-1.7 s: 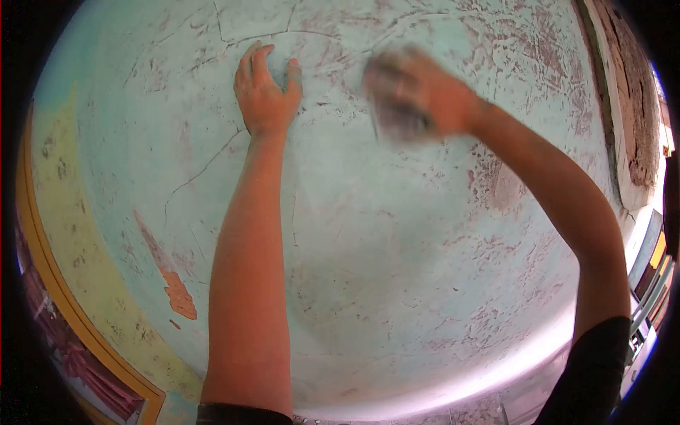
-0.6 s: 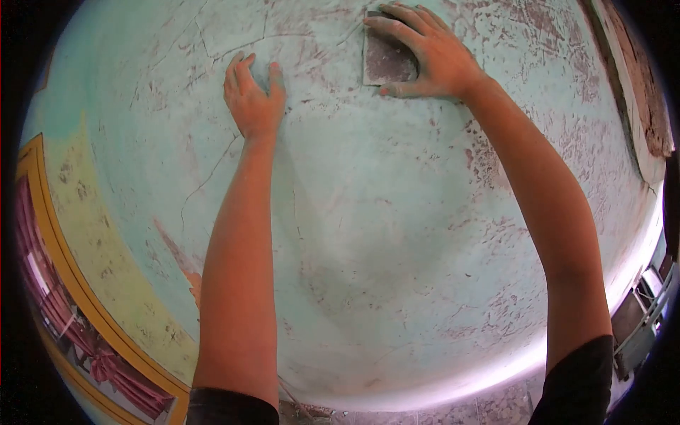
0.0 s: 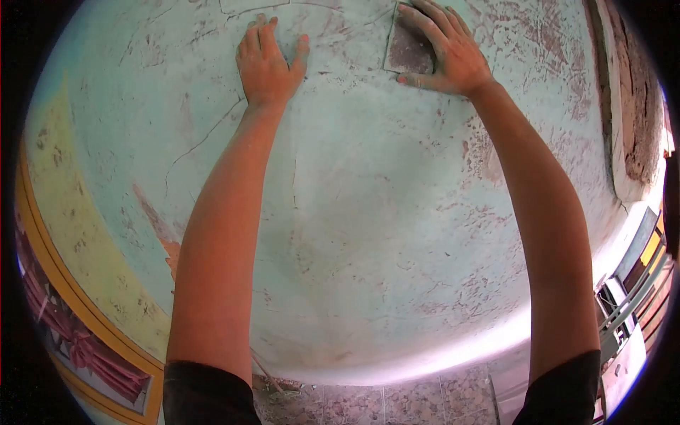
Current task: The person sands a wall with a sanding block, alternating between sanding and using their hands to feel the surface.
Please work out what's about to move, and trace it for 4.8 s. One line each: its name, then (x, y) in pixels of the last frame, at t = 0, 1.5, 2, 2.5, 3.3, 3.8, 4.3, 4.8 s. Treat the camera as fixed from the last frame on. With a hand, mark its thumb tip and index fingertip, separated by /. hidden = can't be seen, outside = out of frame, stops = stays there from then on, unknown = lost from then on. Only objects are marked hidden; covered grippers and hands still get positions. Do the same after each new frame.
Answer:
left hand: (304, 39)/(275, 20) (298, 61)/(273, 25) (294, 60)/(274, 28) (294, 60)/(275, 28) (291, 58)/(276, 28) (292, 59)/(276, 28) stops

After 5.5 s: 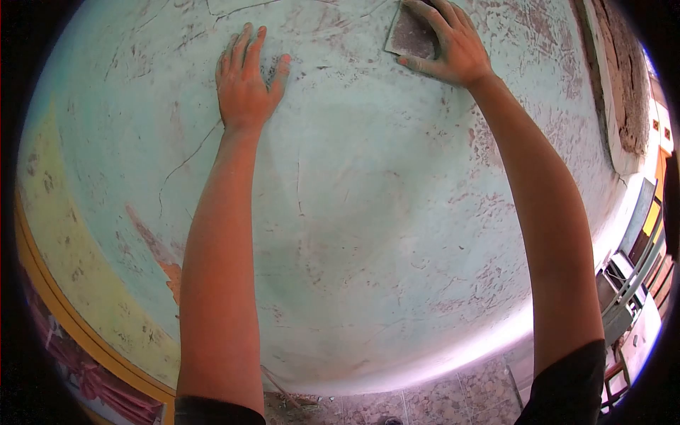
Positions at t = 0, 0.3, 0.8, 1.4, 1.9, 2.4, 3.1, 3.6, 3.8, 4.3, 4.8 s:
dark rectangular sanding block: (412, 33) (412, 34) (412, 32) (410, 35) (408, 37) (385, 83) (351, 152) (365, 70) (370, 165) (416, 122) (399, 201)

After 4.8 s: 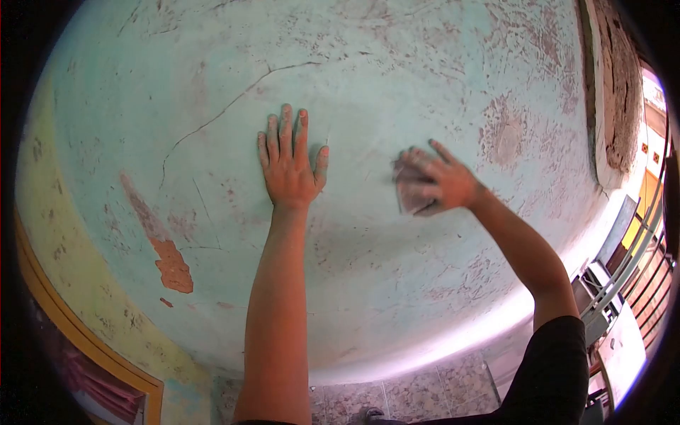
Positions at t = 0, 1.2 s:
dark rectangular sanding block: (415, 185) (428, 166)
right hand: (422, 195)/(409, 164) (437, 179)/(426, 139)

